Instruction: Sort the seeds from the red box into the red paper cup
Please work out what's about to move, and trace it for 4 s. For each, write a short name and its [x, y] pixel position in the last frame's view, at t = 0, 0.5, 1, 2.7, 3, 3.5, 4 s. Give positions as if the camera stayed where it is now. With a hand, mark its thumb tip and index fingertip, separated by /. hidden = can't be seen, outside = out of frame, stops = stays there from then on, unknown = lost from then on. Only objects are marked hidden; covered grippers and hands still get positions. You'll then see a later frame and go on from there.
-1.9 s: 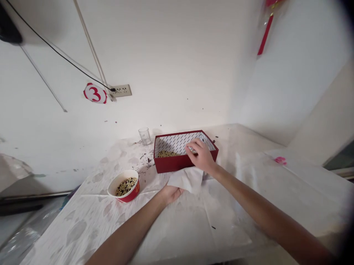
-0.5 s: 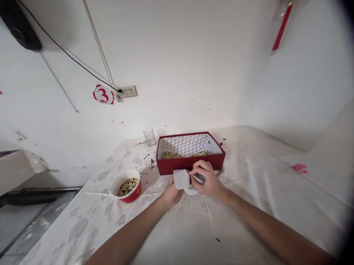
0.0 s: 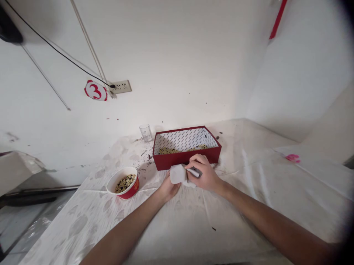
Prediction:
left hand: [184, 172]/[184, 170] [188, 176]/[186, 171] [178, 167]/[183, 163] [182, 172]/[182, 167] [182, 172]/[183, 167] [182, 171]/[184, 167] [180, 167]/[183, 163]
right hand: [189, 171]/[186, 169] [189, 172]/[187, 171] [191, 167]/[188, 166] [157, 145]/[156, 146] [178, 149]/[177, 148] [183, 159]/[182, 160] [183, 158]/[183, 158]

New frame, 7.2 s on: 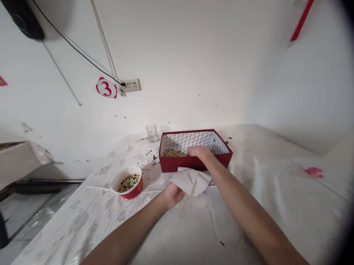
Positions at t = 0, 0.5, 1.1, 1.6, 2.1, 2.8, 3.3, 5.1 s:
left hand: [186, 172]/[191, 169] [186, 172]/[192, 169] [184, 171]/[189, 167] [194, 179]/[192, 174] [191, 175]/[192, 176] [192, 179]/[191, 178] [198, 185]/[195, 177] unknown

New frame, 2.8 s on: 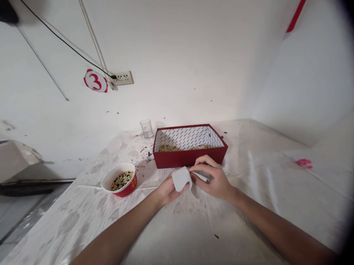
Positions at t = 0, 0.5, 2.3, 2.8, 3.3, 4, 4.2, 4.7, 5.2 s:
left hand: [187, 174]/[186, 173] [193, 181]/[190, 173] unknown
right hand: [194, 175]/[189, 170] [195, 175]/[191, 172] [135, 172]/[134, 172] [197, 145]/[200, 142] unknown

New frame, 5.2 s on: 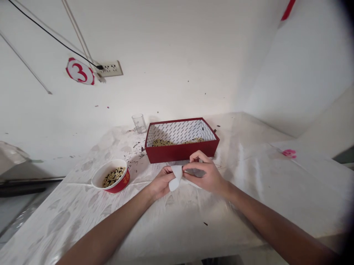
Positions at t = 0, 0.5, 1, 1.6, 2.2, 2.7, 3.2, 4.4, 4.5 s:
white paper tissue: [178, 177] [181, 173] [184, 184] [184, 180] [184, 180] [182, 178] [183, 179] hidden hidden
right hand: [186, 172]/[183, 170] [189, 167]/[185, 164] [187, 172]/[182, 168] [188, 170]/[185, 168] [188, 172]/[183, 168] [188, 170]/[183, 167] [187, 170]/[184, 168] [120, 167]/[115, 169] [133, 154]/[128, 153]

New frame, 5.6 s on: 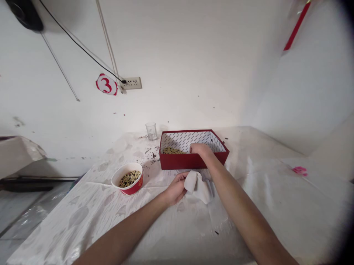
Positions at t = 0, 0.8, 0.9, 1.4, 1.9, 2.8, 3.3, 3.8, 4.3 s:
white paper tissue: [196, 185] [195, 183] [195, 181] [192, 179] [189, 176] [192, 180] stops
left hand: [198, 181]/[200, 177] [193, 178]/[193, 174] [192, 176]/[191, 173] [191, 177]/[190, 169] [189, 174]/[188, 169] [194, 179]/[192, 174] [193, 175]/[196, 177] [193, 174]/[194, 177] [193, 173]/[197, 176]
right hand: [193, 159]/[190, 155] [193, 159]/[193, 159] [193, 159]/[193, 160] [188, 136]/[188, 136] [199, 178]/[197, 175] [198, 176]/[194, 173] [199, 177]/[194, 172] [197, 175]/[194, 172] [197, 174]/[194, 173]

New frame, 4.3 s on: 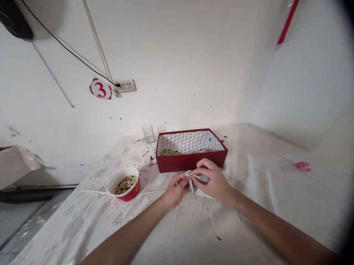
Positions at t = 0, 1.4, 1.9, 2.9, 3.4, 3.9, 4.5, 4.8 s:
white paper tissue: [193, 182] [194, 183] [194, 186] hidden hidden [183, 179] [184, 176] [184, 172]
right hand: [195, 176]/[192, 175] [196, 175]/[193, 176] [195, 177]/[192, 175] [147, 178]/[145, 179] [158, 174]/[161, 179] [192, 165]/[187, 173] [189, 166]/[186, 167] [190, 152]/[184, 151]

